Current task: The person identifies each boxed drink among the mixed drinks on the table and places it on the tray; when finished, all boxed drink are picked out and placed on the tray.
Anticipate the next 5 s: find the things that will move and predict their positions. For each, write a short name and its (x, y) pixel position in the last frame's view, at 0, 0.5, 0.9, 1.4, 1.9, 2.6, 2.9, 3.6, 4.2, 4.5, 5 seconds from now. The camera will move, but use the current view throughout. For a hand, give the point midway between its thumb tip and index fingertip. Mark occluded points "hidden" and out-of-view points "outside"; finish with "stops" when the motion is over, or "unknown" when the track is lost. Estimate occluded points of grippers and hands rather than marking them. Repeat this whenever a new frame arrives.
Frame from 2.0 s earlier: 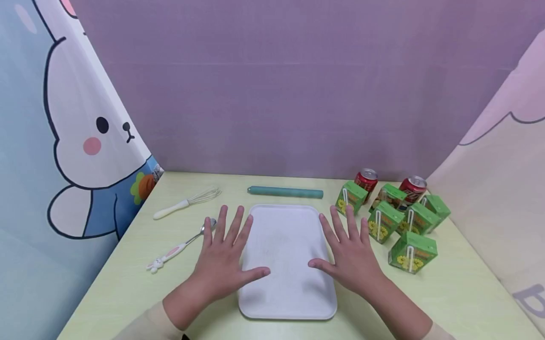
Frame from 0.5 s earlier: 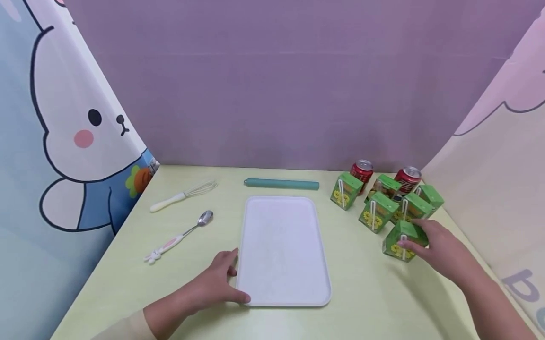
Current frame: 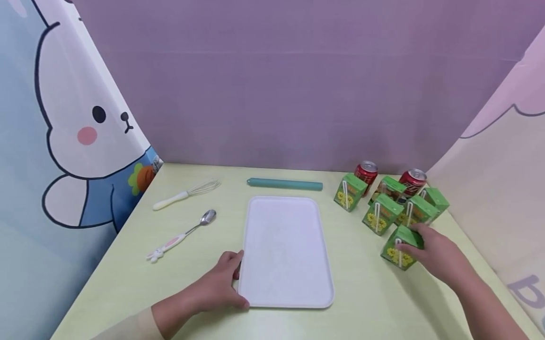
green juice box: (402, 247) (353, 231) (306, 212) (270, 202) stops
green juice box: (350, 192) (350, 192) (350, 192) (350, 192) (350, 192) (350, 192) (350, 192) (345, 194) (330, 188) (311, 193) (300, 203)
right hand: (400, 236) (350, 219) (302, 203) (265, 193) (259, 192) (310, 165) (338, 166) (344, 181) (328, 180) (309, 188) (294, 198)

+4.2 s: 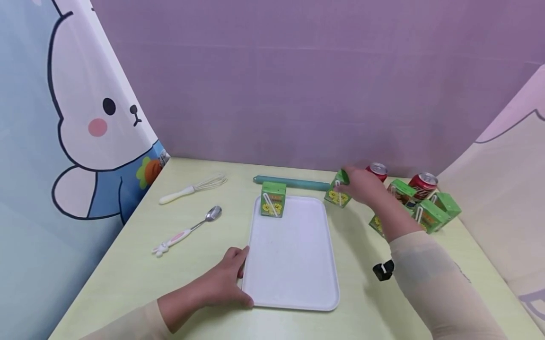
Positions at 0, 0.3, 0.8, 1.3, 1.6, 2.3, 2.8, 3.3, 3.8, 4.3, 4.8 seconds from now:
green juice box: (340, 189) (321, 193) (308, 203) stops
green juice box: (377, 224) (377, 224) (377, 224) (377, 224) (377, 224) (377, 224) (386, 223) (375, 221) (340, 220) (295, 226) (271, 229)
right hand: (336, 180) (316, 188) (301, 198) (300, 195) (309, 188) (377, 190) (384, 204) (374, 206) (336, 207) (289, 218) (264, 221)

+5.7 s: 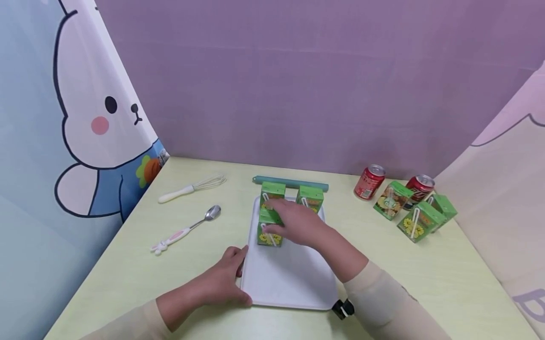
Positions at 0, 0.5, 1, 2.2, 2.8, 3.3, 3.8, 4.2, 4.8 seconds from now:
green juice box with fruit picture: (393, 200) (393, 200) (393, 200) (386, 199) (377, 195) (353, 202) (326, 219) (313, 229) (308, 230)
right hand: (263, 215) (313, 187) (372, 176) (387, 182) (375, 184) (351, 194) (323, 214) (309, 223) (301, 224)

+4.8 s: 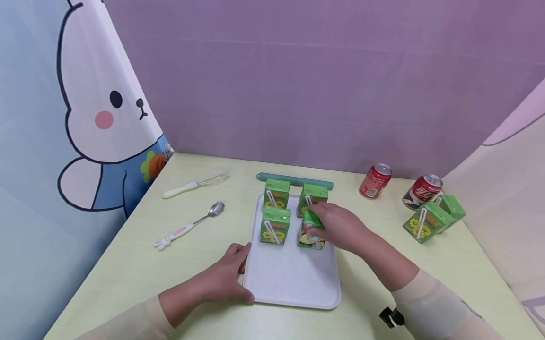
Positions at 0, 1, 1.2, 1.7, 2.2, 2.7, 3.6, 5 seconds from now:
green juice box: (427, 222) (427, 222) (427, 222) (427, 222) (422, 225) (421, 224) (391, 219) (310, 242)
right hand: (305, 222) (313, 214) (336, 198) (402, 190) (421, 210) (421, 214) (390, 208) (302, 233)

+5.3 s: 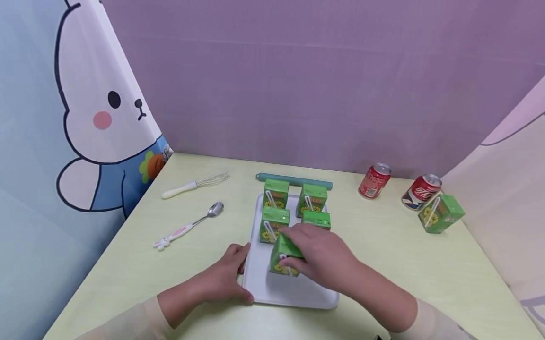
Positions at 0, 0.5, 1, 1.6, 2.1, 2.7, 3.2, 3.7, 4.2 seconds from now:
green juice box: (287, 256) (272, 260) stops
right hand: (277, 248) (261, 253) (259, 252) (259, 251) (300, 208) (401, 163) (444, 179) (449, 203) (449, 205)

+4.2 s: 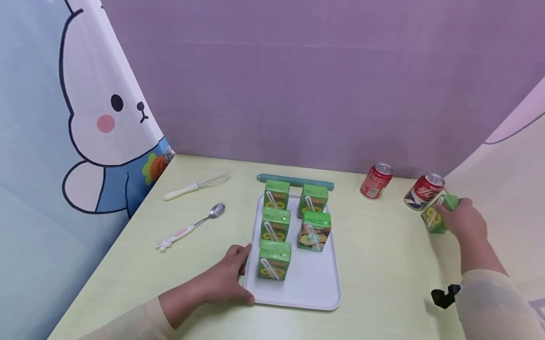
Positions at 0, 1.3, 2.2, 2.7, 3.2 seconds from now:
green juice box: (439, 214) (391, 198) (343, 233) (318, 258) (312, 264)
right hand: (452, 205) (392, 192) (341, 229) (315, 253) (307, 260)

